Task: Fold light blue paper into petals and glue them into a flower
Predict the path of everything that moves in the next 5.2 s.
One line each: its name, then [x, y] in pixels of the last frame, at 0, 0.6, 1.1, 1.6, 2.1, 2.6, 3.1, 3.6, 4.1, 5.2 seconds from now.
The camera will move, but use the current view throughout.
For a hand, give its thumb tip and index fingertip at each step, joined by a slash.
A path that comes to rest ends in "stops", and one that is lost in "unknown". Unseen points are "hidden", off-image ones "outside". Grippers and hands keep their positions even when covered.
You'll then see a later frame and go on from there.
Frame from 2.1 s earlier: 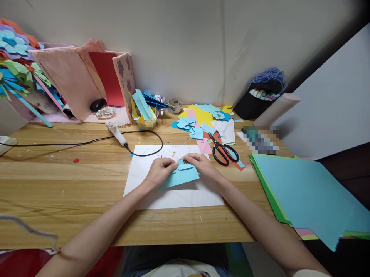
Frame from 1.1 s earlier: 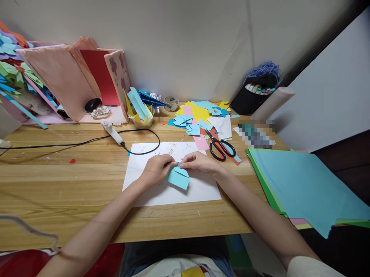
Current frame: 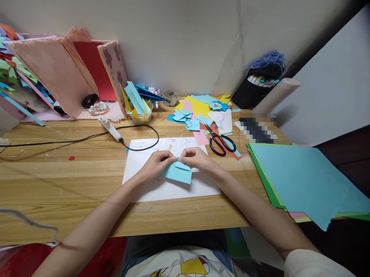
light blue folded paper petal: [178, 172] [179, 173] [177, 166] [176, 164] [177, 164] [177, 163] [179, 168] [179, 165] [181, 175] [180, 169]
left hand: [176, 158]/[174, 165] [176, 159]/[175, 165] [173, 155]/[173, 159] [174, 154]/[175, 158] [173, 154]/[176, 155] [170, 156]/[173, 154] [173, 156]/[173, 158] [177, 156]/[175, 160] [175, 155]/[172, 164] [173, 154]/[171, 161]
right hand: [179, 161]/[181, 162] [177, 160]/[181, 162] [177, 156]/[179, 159] [176, 155]/[179, 158] [180, 152]/[181, 155] [179, 155]/[178, 155] [176, 159]/[176, 159] [178, 156]/[178, 158] [176, 156]/[176, 160] [176, 158]/[177, 159]

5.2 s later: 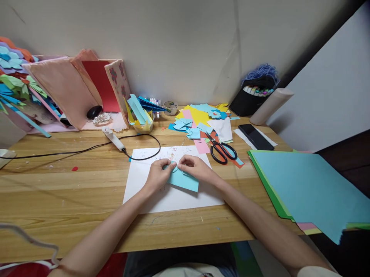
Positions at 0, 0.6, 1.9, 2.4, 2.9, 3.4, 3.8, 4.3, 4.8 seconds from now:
left hand: [175, 163]/[173, 170] [175, 167]/[168, 178] [177, 173]/[173, 178] [177, 172]/[175, 178] [178, 170]/[176, 173] [175, 172]/[173, 174] [179, 167]/[176, 171] [178, 166]/[173, 172] [180, 166]/[177, 171]

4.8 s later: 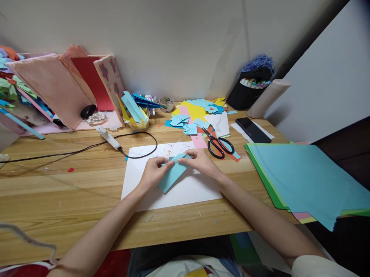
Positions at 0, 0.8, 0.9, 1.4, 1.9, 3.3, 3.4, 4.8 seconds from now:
light blue folded paper petal: [173, 172] [176, 179] [176, 179] [174, 174] [174, 175] [178, 184] [177, 183] [174, 159]
left hand: [176, 163]/[174, 168] [174, 159]/[174, 167] [174, 160]/[174, 166] [177, 161]/[175, 162] [179, 165]/[175, 164] [183, 170]/[175, 171] [181, 168]/[174, 169] [175, 159]/[175, 164]
right hand: [179, 160]/[179, 161] [180, 164]/[172, 163] [180, 164]/[170, 163] [178, 162]/[178, 163] [179, 160]/[178, 163] [175, 163]/[179, 168] [176, 160]/[179, 166] [180, 154]/[175, 153]

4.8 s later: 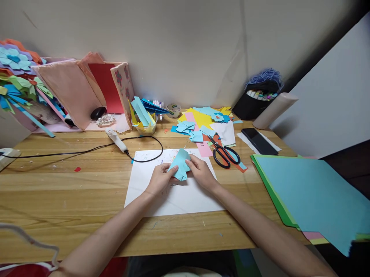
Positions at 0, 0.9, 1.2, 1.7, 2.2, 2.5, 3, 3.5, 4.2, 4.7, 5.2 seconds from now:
light blue folded paper petal: [180, 165] [178, 170] [179, 168] [178, 174] [177, 175] [179, 170] [179, 171] [182, 177] [179, 174] [177, 170] [180, 170]
left hand: [182, 166]/[180, 170] [180, 166]/[178, 170] [181, 166]/[178, 171] [181, 169]/[180, 172] [180, 168]/[177, 175] [180, 167]/[180, 171] [181, 168]/[179, 175] [183, 172]/[180, 178] [180, 168]/[177, 175] [178, 166]/[175, 172] [178, 163]/[183, 170]
right hand: [187, 160]/[181, 160] [187, 170]/[177, 154] [188, 166]/[180, 151] [188, 170]/[175, 156] [185, 174]/[176, 157] [186, 167]/[182, 171] [185, 168]/[190, 175] [184, 166]/[192, 173] [180, 171]/[184, 177] [180, 171]/[183, 173] [190, 165]/[182, 164]

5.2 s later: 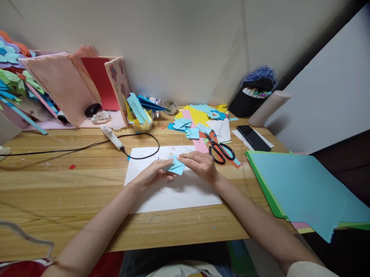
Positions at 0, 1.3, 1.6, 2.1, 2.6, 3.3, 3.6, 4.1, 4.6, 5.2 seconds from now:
light blue folded paper petal: [176, 165] [175, 161] [174, 160] [174, 163] [174, 164] [176, 170] [176, 156] [155, 151] [57, 156] [82, 162]
white hot glue gun: [112, 138] [112, 138] [112, 138] [112, 138] [112, 138] [112, 138] [112, 138] [112, 138] [109, 140] [115, 151]
right hand: [186, 161]/[177, 160] [181, 159]/[184, 164] [184, 164]/[176, 164] [180, 160]/[182, 161] [179, 161]/[185, 164] [179, 161]/[181, 165] [180, 155]/[182, 157] [165, 158]/[161, 143] [114, 152]/[118, 143] [113, 161]/[114, 161]

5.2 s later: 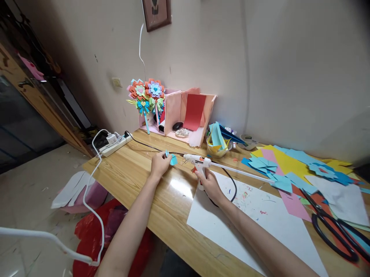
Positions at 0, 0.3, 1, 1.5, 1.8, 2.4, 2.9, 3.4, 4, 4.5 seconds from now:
light blue folded paper petal: [172, 159] [173, 160] [174, 162] [175, 162] [175, 162] [173, 160] [170, 156] [184, 160] [194, 171] [195, 172]
white hot glue gun: [199, 162] [197, 165] [196, 165] [196, 165] [196, 166] [195, 166] [198, 161] [190, 150] [194, 151] [194, 151]
left hand: [169, 156]/[167, 162] [170, 157]/[166, 162] [172, 158]/[168, 164] [173, 159]/[169, 164] [173, 159]/[169, 164] [171, 157]/[167, 163] [168, 154]/[165, 160] [180, 158]/[176, 165] [191, 171]/[188, 175] [192, 172]/[187, 176]
right hand: [197, 170]/[194, 170] [195, 172]/[193, 176] [195, 172]/[195, 178] [195, 173]/[194, 177] [195, 173]/[193, 177] [194, 173]/[192, 177] [195, 166]/[193, 169] [189, 156]/[189, 156] [202, 170]/[199, 170] [201, 171]/[201, 171]

